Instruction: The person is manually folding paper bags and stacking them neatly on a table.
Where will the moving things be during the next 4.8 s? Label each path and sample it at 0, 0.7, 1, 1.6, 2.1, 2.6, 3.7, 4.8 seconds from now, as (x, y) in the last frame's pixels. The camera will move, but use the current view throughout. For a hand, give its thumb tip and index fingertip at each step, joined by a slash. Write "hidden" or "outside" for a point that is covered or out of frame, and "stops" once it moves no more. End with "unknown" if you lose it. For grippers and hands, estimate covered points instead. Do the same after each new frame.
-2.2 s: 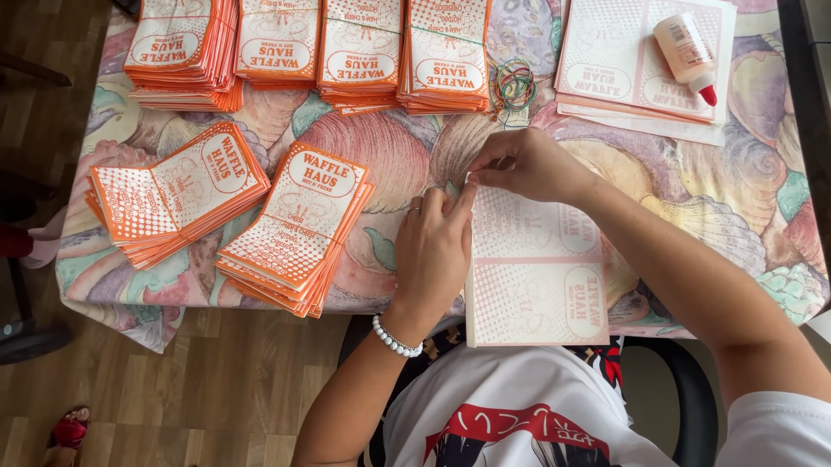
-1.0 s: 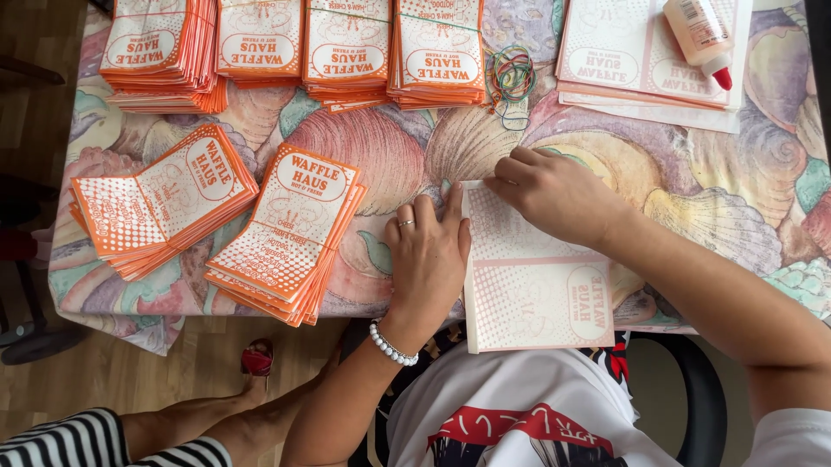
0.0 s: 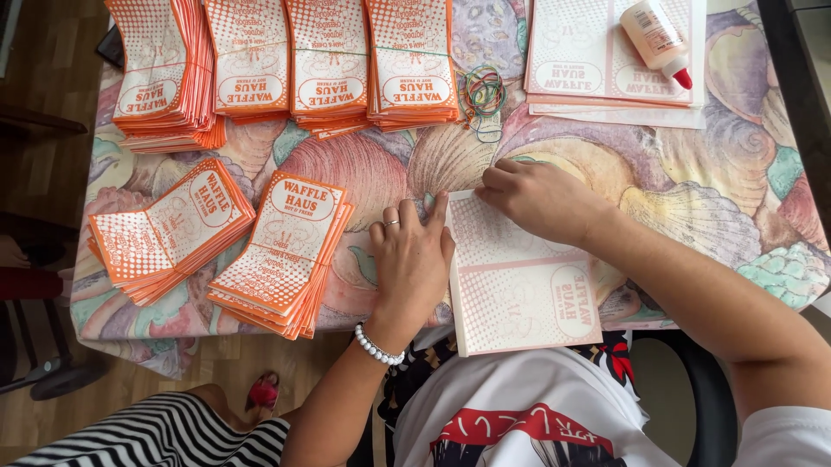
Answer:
orange and white printed paper bag: (523, 266) (524, 264) (524, 264) (525, 265) (526, 263) (528, 264) (542, 265) (550, 208)
left hand: (446, 229)/(443, 196) (467, 223)/(481, 183) (475, 227)/(488, 186) (488, 227)/(503, 185) (491, 231)/(504, 186) (495, 232)/(513, 185) (502, 196)/(505, 188) (468, 202)/(476, 191)
right hand: (492, 195)/(496, 197) (519, 191)/(520, 191) (533, 194)/(532, 193) (551, 195)/(553, 197) (565, 195)/(569, 197) (568, 192)/(576, 201) (596, 193)/(579, 160) (569, 192)/(586, 174)

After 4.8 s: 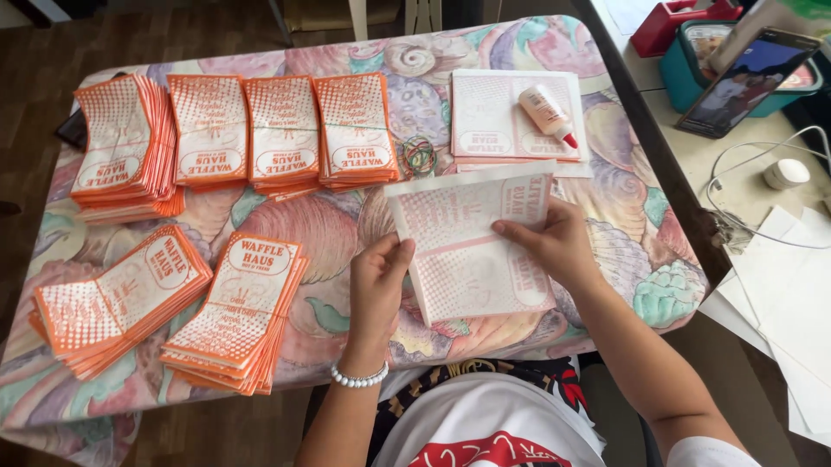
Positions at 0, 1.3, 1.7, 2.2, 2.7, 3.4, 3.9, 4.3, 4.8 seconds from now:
orange and white printed paper bag: (476, 243) (479, 253) (465, 287) (445, 248) (439, 276) (426, 286) (430, 290) (433, 297) (472, 307)
left hand: (408, 243)/(415, 234) (404, 253)/(411, 246) (412, 244)/(424, 254) (396, 256)/(389, 227) (402, 255)/(362, 213) (412, 259)/(338, 202) (413, 256)/(327, 192) (414, 257)/(336, 193) (424, 251)/(426, 240)
right hand: (489, 229)/(501, 213) (506, 243)/(510, 219) (509, 269)/(464, 187) (463, 246)/(459, 174) (468, 243)/(471, 218) (454, 279)/(459, 262) (479, 282)/(478, 234) (482, 271)/(486, 252) (483, 237)/(481, 220)

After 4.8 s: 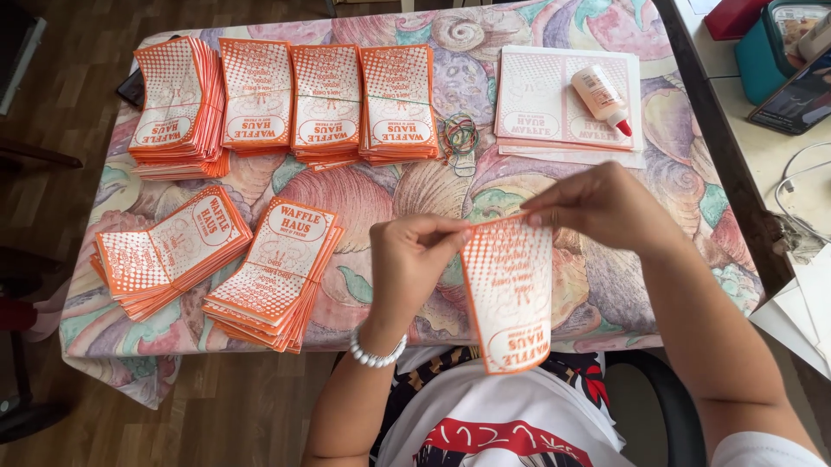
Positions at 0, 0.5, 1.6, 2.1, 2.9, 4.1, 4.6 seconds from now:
orange and white printed paper bag: (509, 292) (486, 216) (491, 220) (490, 218) (498, 219) (303, 214) (283, 226)
left hand: (465, 231)/(468, 220) (427, 218)/(421, 210) (451, 252)/(452, 219) (447, 255)/(452, 216) (452, 257)/(452, 214) (274, 292)/(274, 288) (295, 285)/(288, 285)
right hand: (527, 222)/(526, 205) (450, 244)/(451, 239) (496, 255)/(486, 258) (478, 250)/(471, 224) (529, 199)/(536, 163) (327, 167)/(320, 157) (280, 188)/(273, 171)

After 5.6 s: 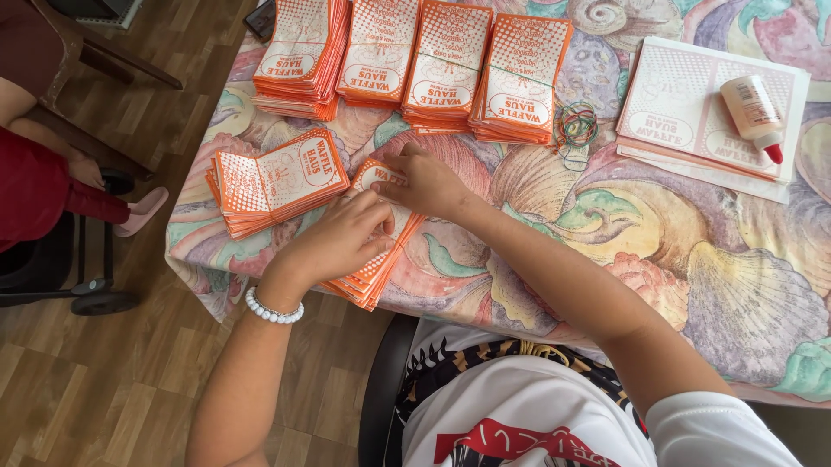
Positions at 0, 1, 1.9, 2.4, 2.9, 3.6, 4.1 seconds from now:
white printed paper bag sheet: (710, 110) (712, 100) (709, 100) (707, 100) (720, 83) (660, 140) (628, 147)
left hand: (387, 244)/(396, 224) (667, 103)/(665, 99) (668, 133)/(661, 102) (644, 126)/(636, 133) (656, 72)/(643, 86) (624, 99)/(618, 97) (589, 119)/(590, 116)
right hand: (379, 189)/(383, 166) (675, 134)/(673, 134) (681, 129)/(684, 126) (700, 124)/(695, 115) (721, 109)/(723, 99) (727, 116)/(737, 86) (691, 155)/(728, 122)

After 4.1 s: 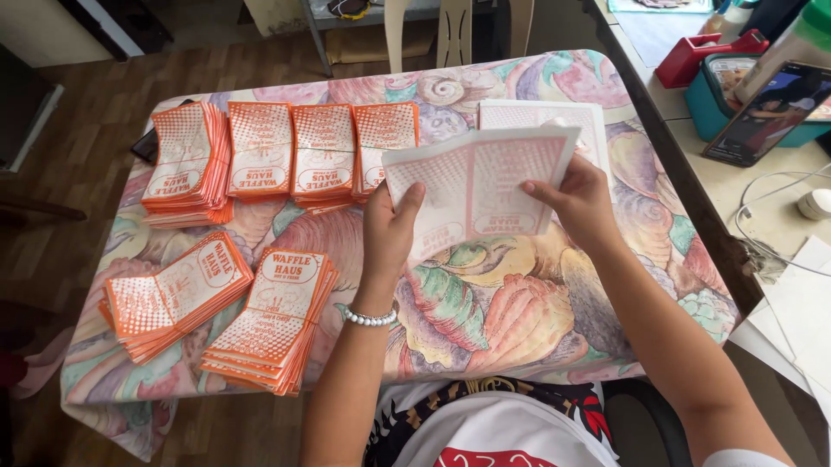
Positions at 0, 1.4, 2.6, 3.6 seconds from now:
white printed paper bag sheet: (474, 191) (473, 217) (458, 233) (494, 301)
left hand: (420, 181)/(424, 178) (396, 220)/(405, 218) (396, 241)/(408, 238) (414, 260)/(422, 258)
right hand: (515, 188)/(532, 159) (520, 218)/(549, 169) (474, 192)/(475, 193) (478, 246)/(473, 244)

